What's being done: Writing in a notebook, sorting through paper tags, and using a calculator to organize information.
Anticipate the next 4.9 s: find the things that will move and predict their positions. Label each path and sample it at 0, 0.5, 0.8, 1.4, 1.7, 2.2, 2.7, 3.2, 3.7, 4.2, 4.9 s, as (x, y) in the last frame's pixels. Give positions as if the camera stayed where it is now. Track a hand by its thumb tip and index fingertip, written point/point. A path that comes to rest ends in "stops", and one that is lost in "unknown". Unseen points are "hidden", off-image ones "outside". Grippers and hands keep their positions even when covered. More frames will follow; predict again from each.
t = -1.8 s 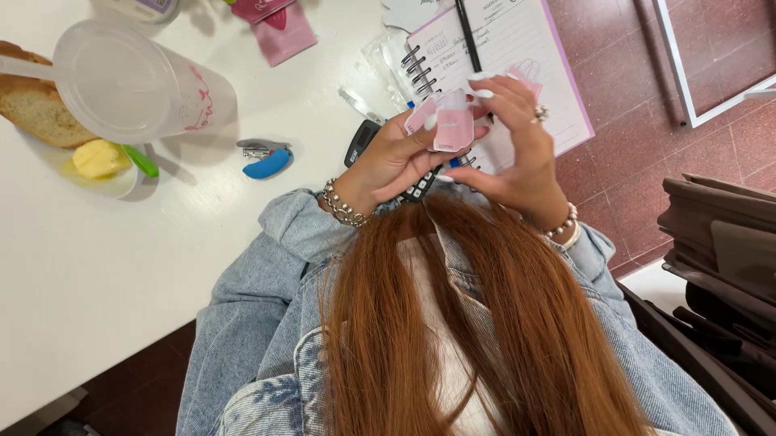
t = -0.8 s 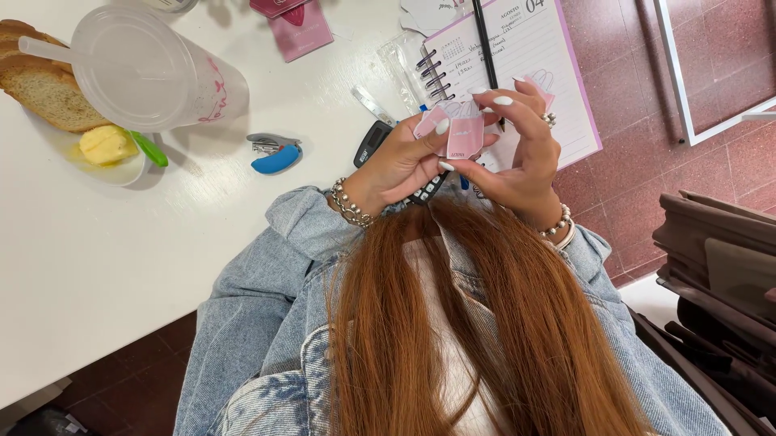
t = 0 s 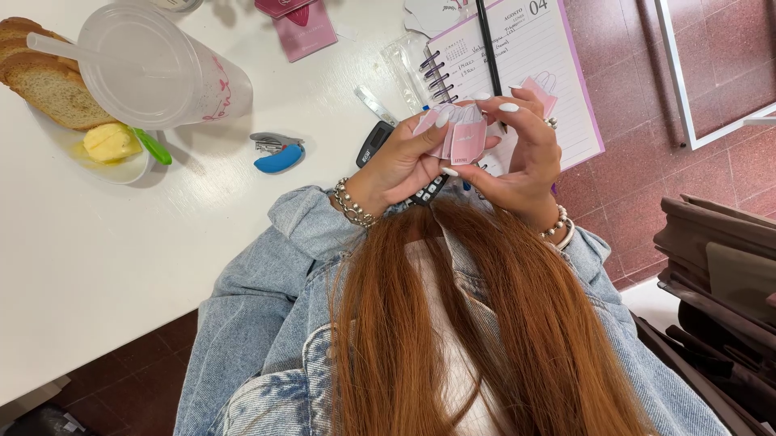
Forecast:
stack of pink bag-shaped tags: (434, 128) (446, 129) (447, 130) (442, 126) (442, 127) (446, 128) (447, 128) (450, 124) (449, 119) (462, 119) (554, 94)
pink bag-shaped tag: (468, 137) (542, 99) (529, 103) (529, 103) (529, 103) hidden hidden hidden hidden hidden hidden
pink bag-shaped tag: hidden (465, 132) (466, 133) (488, 127) (556, 96) (545, 98) stops
left hand: (451, 118)/(477, 107) (449, 117)/(469, 118) (450, 119)/(475, 116) (459, 131)/(475, 109) (427, 90)/(481, 98) (428, 98)/(484, 98) (427, 97)/(476, 104) (426, 94)/(480, 101) (422, 92)/(473, 92) (457, 119)/(484, 115) (481, 164)/(498, 151)
right hand: (447, 165)/(508, 108) (516, 106)/(583, 64) (507, 131)/(561, 75) (472, 151)/(523, 90) (528, 107)/(596, 54) (437, 155)/(469, 94) (437, 148)/(469, 108) (446, 138)/(477, 97) (496, 127)/(499, 124) (554, 93)/(574, 83) (552, 97)/(583, 69)

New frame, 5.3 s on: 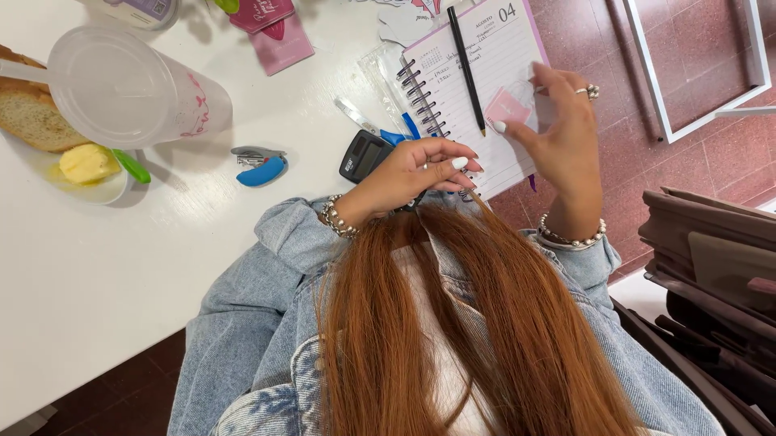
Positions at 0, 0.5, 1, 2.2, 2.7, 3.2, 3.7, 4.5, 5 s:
stack of pink bag-shaped tags: (509, 109) (511, 114) (513, 122) (430, 160) (390, 129) (355, 105) (345, 91) (363, 124) (342, 99)
left hand: (457, 167)/(473, 157) (459, 163)/(472, 157) (461, 161)/(470, 157) (444, 156)/(460, 140) (398, 113)/(412, 103) (360, 78)/(371, 87) (322, 68)/(365, 81) (404, 125)/(404, 97) (359, 83)/(353, 72)
right hand: (501, 128)/(534, 69) (502, 128)/(520, 80) (499, 133)/(523, 88) (418, 193)/(417, 128) (415, 101)/(393, 6) outside outside (368, 152)/(350, 107) outside

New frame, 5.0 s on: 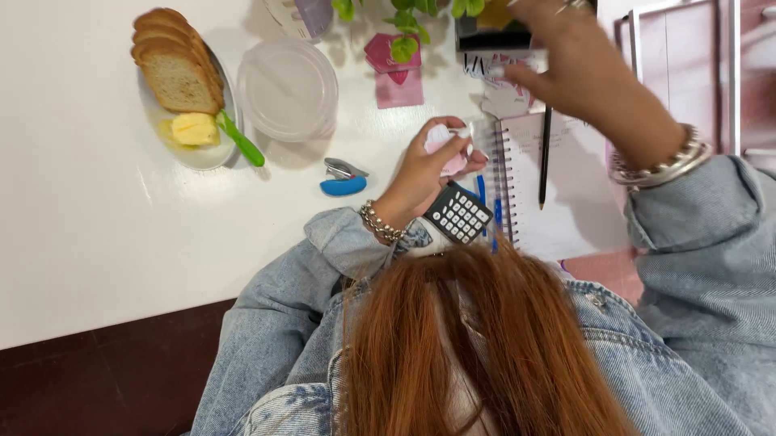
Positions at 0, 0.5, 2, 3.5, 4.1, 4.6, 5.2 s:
right hand: (508, 72)/(515, 17) (489, 68)/(496, 44) (481, 54)/(511, 38) (499, 43)/(492, 25) (487, 51)/(491, 34) (486, 45)/(487, 13) (474, 55)/(485, 30)

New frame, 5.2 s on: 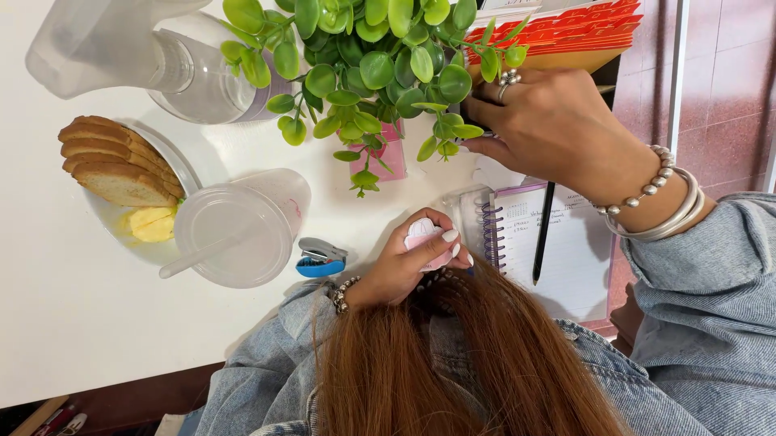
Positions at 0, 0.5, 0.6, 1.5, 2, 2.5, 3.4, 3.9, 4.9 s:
stack of pink bag-shaped tags: (428, 243) (428, 244) (428, 243) (351, 250) (358, 255) (371, 247) (402, 240) stops
small white barcode label: hidden hidden hidden (420, 129) (464, 141) (511, 154) (576, 136) (578, 143) (563, 115)
left hand: (451, 237)/(450, 232) (451, 238)/(450, 232) (451, 238)/(450, 232) (324, 221)/(366, 232) (329, 225)/(379, 229) (344, 212)/(390, 224) (378, 202)/(429, 219) stops
right hand: (460, 139)/(475, 103) (463, 144)/(491, 112) (466, 151)/(484, 107) (419, 179)/(439, 144) (434, 137)/(436, 133) (524, 153)/(523, 150) (586, 123)/(582, 124) (597, 132)/(583, 128) (581, 112)/(583, 120)

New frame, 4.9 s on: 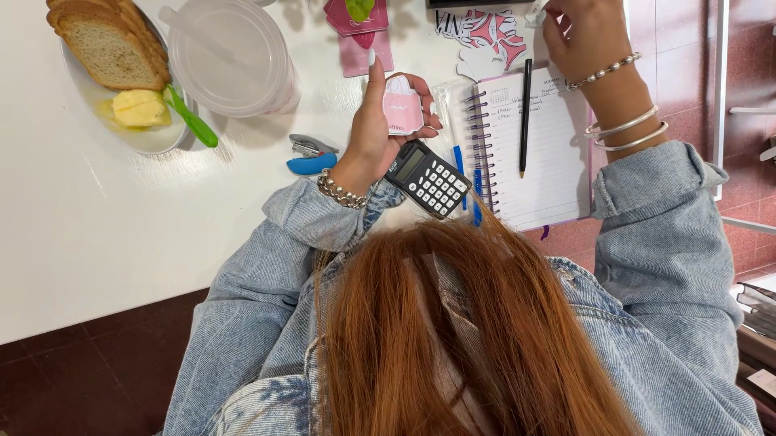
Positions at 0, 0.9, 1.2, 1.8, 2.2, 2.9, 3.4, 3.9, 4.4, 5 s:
stack of pink bag-shaped tags: (401, 107) (422, 129) (434, 78) (418, 63) stops
pink bikini-shaped tags: (491, 47) (491, 47) (491, 47) (491, 47) (491, 47) (491, 47) (483, 54) (479, 52) (483, 51) (487, 63)
left hand: (376, 61)/(425, 92) (390, 81)/(448, 87) (374, 82)/(431, 85) (342, 83)/(381, 83) (352, 75)/(389, 87) (378, 74)/(407, 89) (386, 77)/(413, 93) (387, 75)/(414, 92) (386, 74)/(415, 94) (430, 99)/(439, 90)
right hand: (551, 15)/(553, 23) (422, 158)/(415, 101) (431, 108)/(435, 56) (434, 93)/(418, 32) (534, 22)/(540, 5) (512, 103)/(494, 91) (484, 73)/(488, 45) (481, 80)/(489, 47) (476, 68)/(485, 45) (500, 56)/(497, 39)

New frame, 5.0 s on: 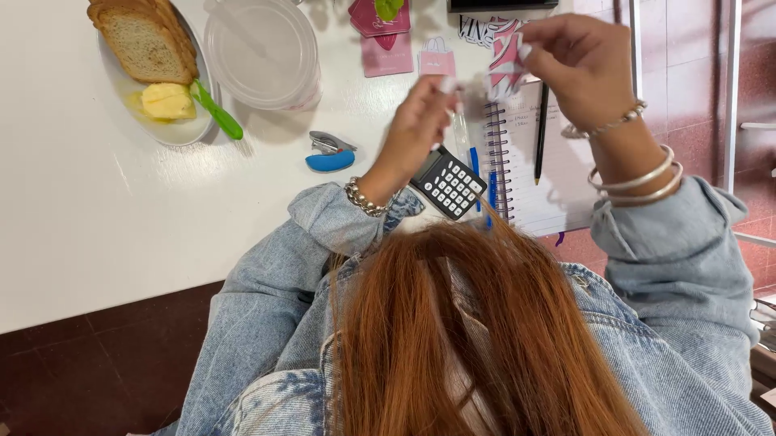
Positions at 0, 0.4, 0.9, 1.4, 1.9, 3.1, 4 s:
pink bikini-shaped tags: (506, 63) (476, 99) (468, 109) (462, 105) (464, 111) (462, 108) (476, 131)
pink bikini-shaped tag: hidden (522, 51) (522, 51) (522, 51) (522, 51) (526, 50) (489, 102)
left hand: (448, 98)/(457, 90) (463, 112)/(466, 95) (472, 131)/(472, 86) (453, 114)/(458, 103) (452, 107)/(467, 94) (454, 94)/(480, 88) (468, 125)/(487, 108)
right hand: (519, 56)/(517, 40) (497, 110)/(495, 77) (491, 122)/(487, 117) (514, 118)/(493, 140) (518, 109)/(521, 122) (540, 50)/(541, 33) (497, 87)/(493, 66)

